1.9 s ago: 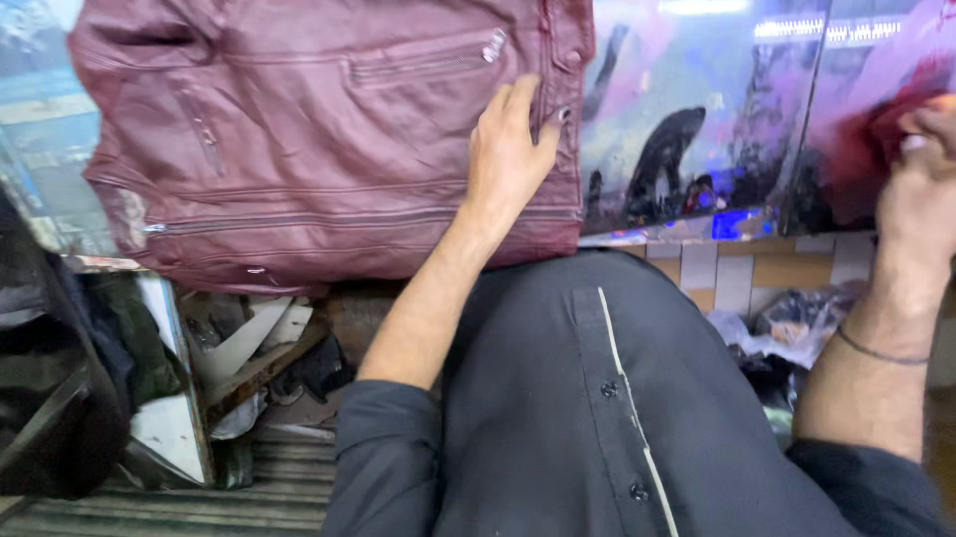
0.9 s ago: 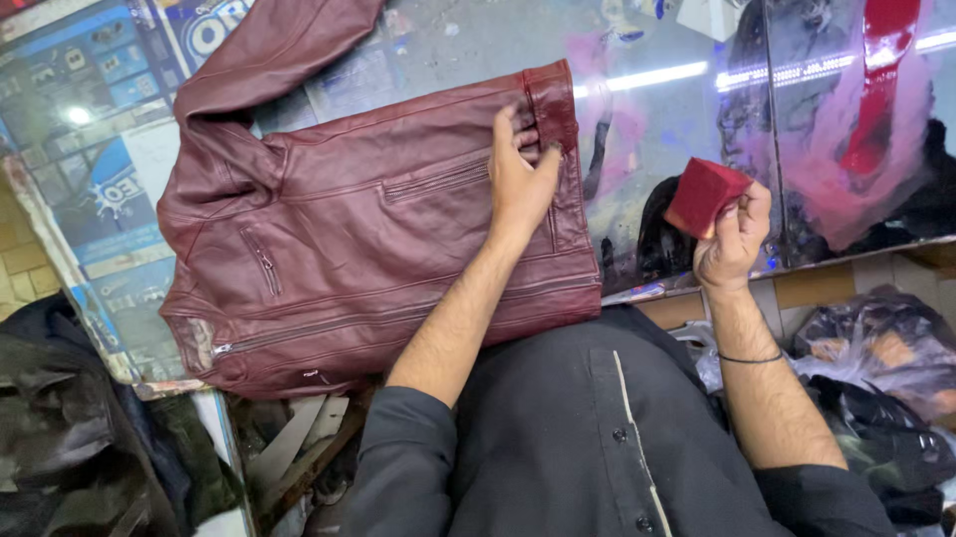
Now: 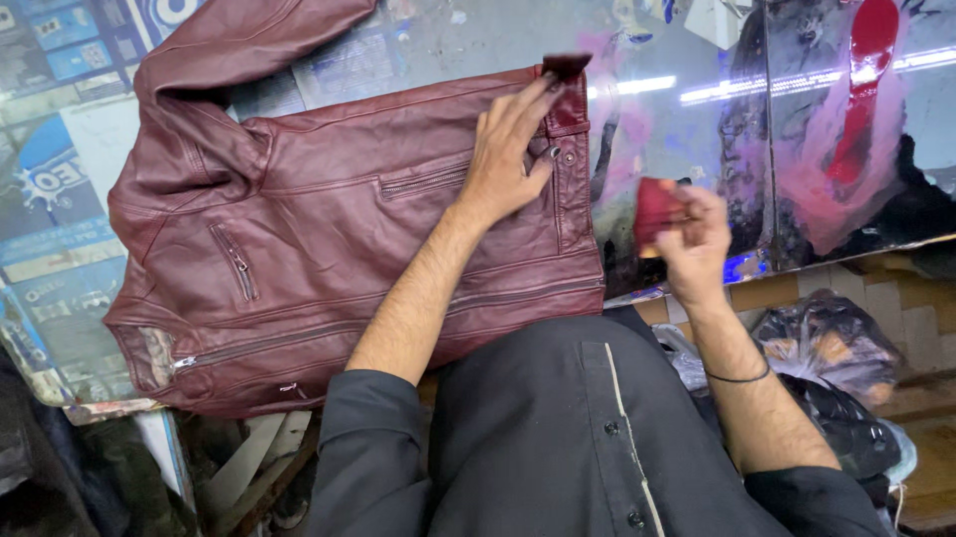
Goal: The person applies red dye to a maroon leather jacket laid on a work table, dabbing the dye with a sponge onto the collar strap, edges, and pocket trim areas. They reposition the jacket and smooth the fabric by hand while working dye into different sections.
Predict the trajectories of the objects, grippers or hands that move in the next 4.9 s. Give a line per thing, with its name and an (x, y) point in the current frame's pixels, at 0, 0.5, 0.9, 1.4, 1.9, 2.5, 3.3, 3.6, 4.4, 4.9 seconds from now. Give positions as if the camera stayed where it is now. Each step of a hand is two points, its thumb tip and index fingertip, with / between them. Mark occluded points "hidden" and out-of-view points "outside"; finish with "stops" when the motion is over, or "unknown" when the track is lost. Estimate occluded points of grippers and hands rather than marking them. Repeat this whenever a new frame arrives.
red-stained orange sponge: (657, 215) (577, 160) (579, 166) (592, 159) (568, 145) (591, 139) (575, 144) (569, 217) (577, 243) (589, 225)
left hand: (543, 164)/(551, 101) (535, 153)/(549, 62) (540, 153)/(551, 58) (537, 154)/(551, 64) (533, 154)/(548, 63) (538, 153)/(553, 67) (539, 148)/(557, 64) stops
right hand: (661, 227)/(684, 185) (586, 173)/(572, 167) (596, 171)/(577, 169) (606, 191)/(586, 187) (572, 165)/(562, 160) (591, 170)/(574, 157) (585, 164)/(567, 161) (594, 220)/(572, 223) (588, 252)/(568, 245) (594, 257)/(574, 243)

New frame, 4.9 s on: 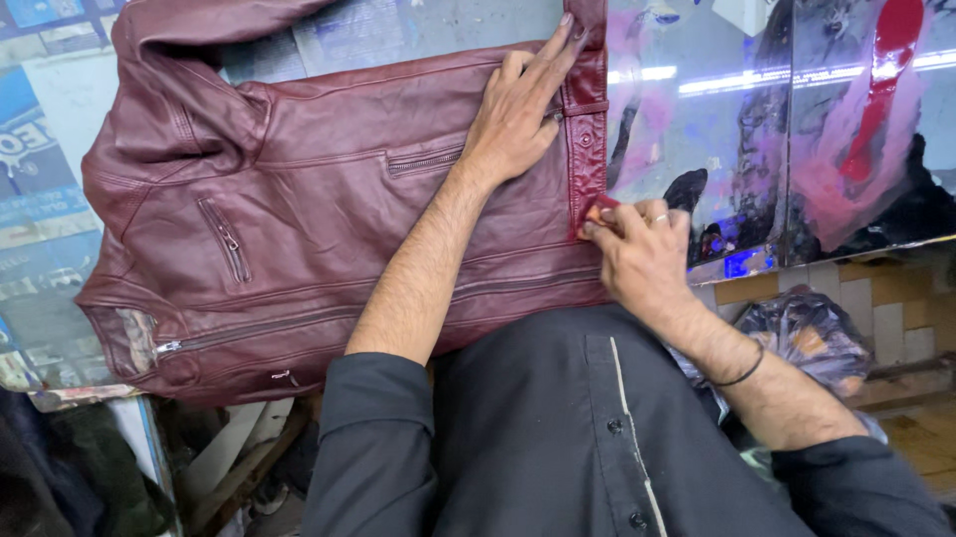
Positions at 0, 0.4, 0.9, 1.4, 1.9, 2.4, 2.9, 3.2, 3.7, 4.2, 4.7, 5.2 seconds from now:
red-stained orange sponge: (597, 213) (598, 223) (595, 211) (580, 227) (577, 172) (565, 172) (563, 140) (588, 100) (584, 111) (586, 121) (542, 157) (578, 153)
left hand: (546, 126)/(575, 41) (551, 126)/(578, 41) (550, 126)/(579, 41) (551, 123)/(581, 38) (563, 109)/(581, 23) (533, 104)/(539, 44) (507, 163)/(518, 104) (534, 153)/(531, 120) (500, 157)/(506, 136) (517, 165)/(514, 138) (487, 163)/(502, 144) (485, 171)/(489, 142)
right hand: (601, 247)/(581, 232) (610, 251)/(592, 232) (601, 241)/(581, 233) (588, 258)/(564, 238) (590, 197)/(569, 182) (580, 189)/(559, 178) (580, 163)/(557, 151) (603, 128)/(578, 116) (600, 137)/(575, 122) (592, 143)/(575, 131) (561, 164)/(545, 159) (593, 150)/(575, 142)

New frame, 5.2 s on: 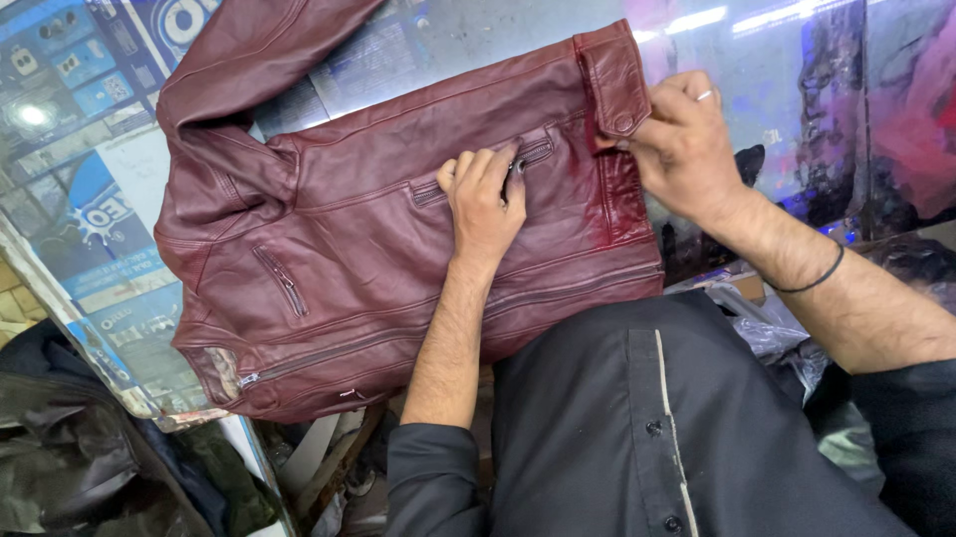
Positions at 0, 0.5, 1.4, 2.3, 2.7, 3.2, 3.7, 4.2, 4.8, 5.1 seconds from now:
red-stained orange sponge: (612, 143) (626, 155) (578, 157) (566, 154) (571, 148) (577, 142) (582, 176) (576, 159) (627, 206) (610, 223)
left hand: (515, 174)/(516, 145) (529, 147)/(540, 137) (513, 163)/(518, 149) (507, 165)/(512, 152) (504, 164)/(510, 148) (503, 163)/(509, 145) (507, 159)/(512, 143) (512, 150)/(514, 131) (515, 152)/(519, 136) (520, 147)/(523, 129)
right hand: (629, 137)/(607, 133) (632, 170)/(615, 159) (602, 159)/(589, 154) (589, 175)/(565, 174) (613, 153)/(603, 154) (588, 167)/(574, 164) (607, 213)/(584, 210) (585, 205)/(576, 200) (638, 236)/(615, 226) (623, 245)/(596, 233)

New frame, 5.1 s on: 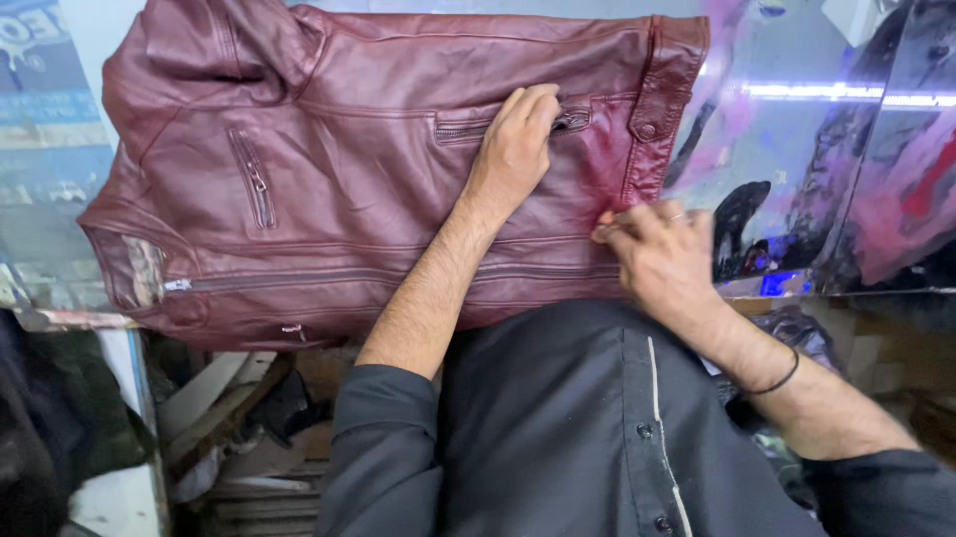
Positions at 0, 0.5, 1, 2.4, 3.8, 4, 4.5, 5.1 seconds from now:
red-stained orange sponge: (609, 221) (593, 219) (581, 223) (614, 232) (639, 178) (637, 149) (645, 181) (669, 105)
right hand: (615, 245)/(593, 227) (581, 236)/(579, 228) (578, 237)/(574, 227) (639, 249)/(612, 226) (643, 214)/(622, 185) (650, 182)/(629, 158) (640, 208)/(623, 187) (664, 140)/(644, 126)

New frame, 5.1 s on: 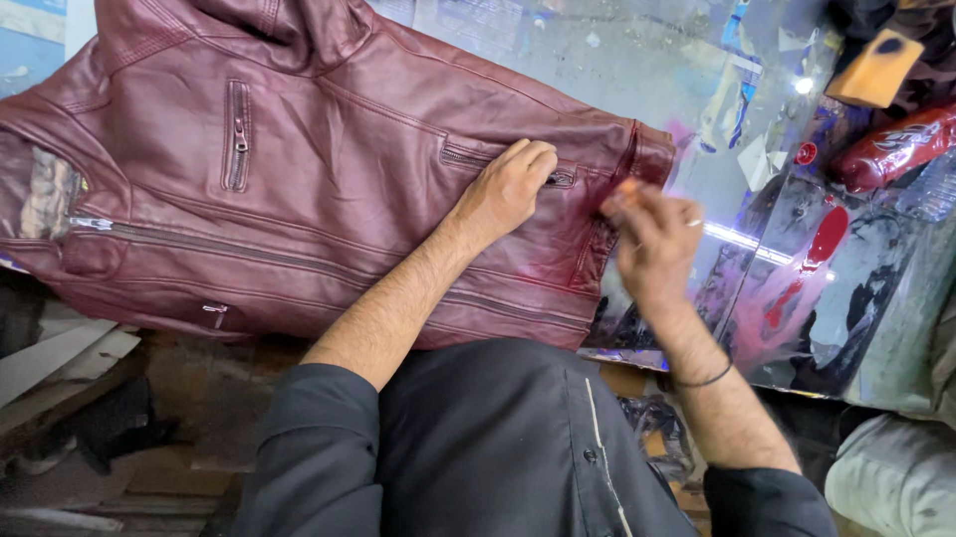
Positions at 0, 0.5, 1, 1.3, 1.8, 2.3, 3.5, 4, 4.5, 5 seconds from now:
red-stained orange sponge: (623, 194) (584, 257) (572, 200) (585, 234) (614, 251) (631, 263) (609, 227) (657, 192) (631, 173) (599, 173)
left hand: (532, 175)/(550, 162) (529, 177)/(547, 163) (510, 177)/(530, 159) (503, 179)/(522, 159) (500, 177)/(507, 162) (518, 205)/(532, 190) (528, 146)/(559, 125) (549, 209)/(575, 183) (560, 219)/(579, 195) (556, 218)/(570, 202)
right hand: (613, 221)/(601, 205) (586, 281)/(566, 267) (597, 223)/(582, 202) (607, 258)/(594, 237) (600, 280)/(594, 265) (627, 284)/(635, 270) (589, 248)/(594, 225) (641, 208)/(661, 187) (613, 190)/(620, 169) (593, 193)/(590, 181)

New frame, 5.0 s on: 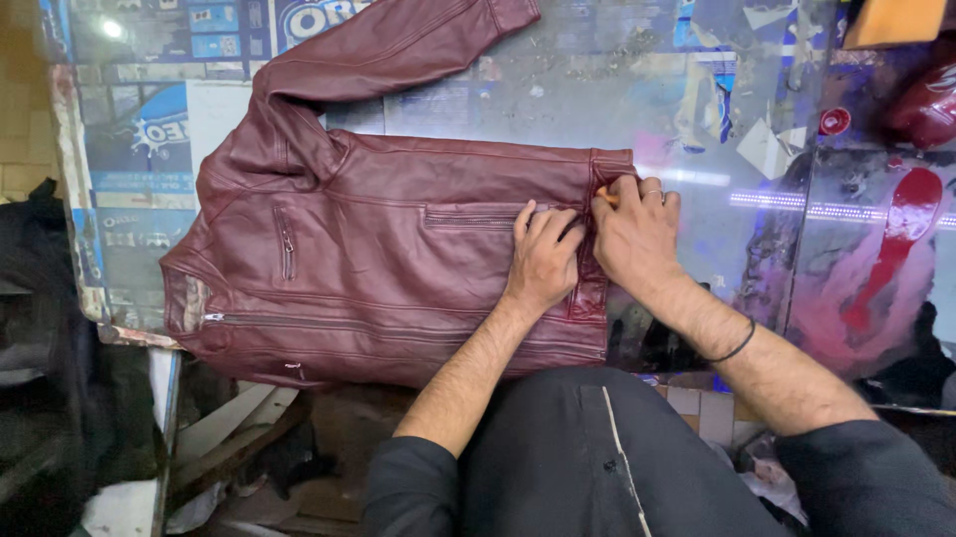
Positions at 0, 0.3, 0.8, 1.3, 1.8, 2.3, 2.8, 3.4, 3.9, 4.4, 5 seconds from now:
maroon leather jacket: (388, 239) (388, 239) (388, 239) (388, 239) (388, 239) (388, 239) (388, 239) (409, 238) (418, 280) (405, 271) (413, 260)
red-stained orange sponge: (606, 195) (616, 196) (717, 264) (882, 326) (864, 297) (895, 332) (815, 331) (600, 278) (610, 324) (631, 266) (724, 293)
left hand: (572, 246)/(581, 229) (557, 249)/(572, 235) (439, 308)/(438, 288) (414, 298)/(405, 276) (416, 296)/(409, 275) (417, 291)/(411, 273) (437, 292)/(429, 270) (272, 199)/(227, 170) (284, 287)/(251, 248) (386, 223)/(401, 201) (426, 205)/(447, 176)
right hand: (605, 216)/(600, 205) (615, 221)/(607, 205) (721, 279)/(730, 257) (851, 329)/(867, 312) (860, 305)/(871, 290) (861, 350)/(868, 334) (812, 347)/(845, 325) (601, 289)/(627, 267) (606, 337)/(635, 319) (626, 294)/(647, 243) (722, 319)/(721, 259)

